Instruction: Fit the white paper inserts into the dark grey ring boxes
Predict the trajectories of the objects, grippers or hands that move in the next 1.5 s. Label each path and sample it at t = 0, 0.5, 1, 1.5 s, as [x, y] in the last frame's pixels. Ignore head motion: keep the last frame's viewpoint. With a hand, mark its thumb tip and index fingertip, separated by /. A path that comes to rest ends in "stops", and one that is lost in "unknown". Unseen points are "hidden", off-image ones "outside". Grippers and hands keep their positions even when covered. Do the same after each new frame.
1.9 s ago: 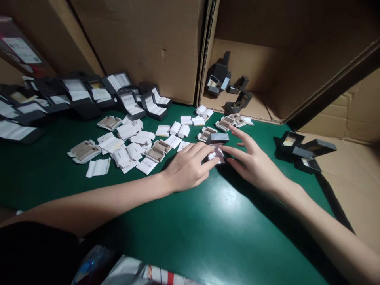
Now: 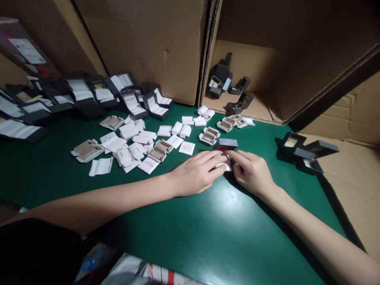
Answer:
white folded paper insert: [224, 165] [224, 160] [222, 155] [219, 158]
white paper card with yellow mark: [187, 148] [187, 148] [193, 146] [201, 143]
left hand: [212, 175]/[227, 171] [212, 173]/[229, 167] [189, 153]/[200, 146] [202, 149]/[209, 138]
right hand: [237, 162]/[225, 155] [237, 163]/[223, 150] [240, 163]/[226, 155] [237, 165]/[224, 165]

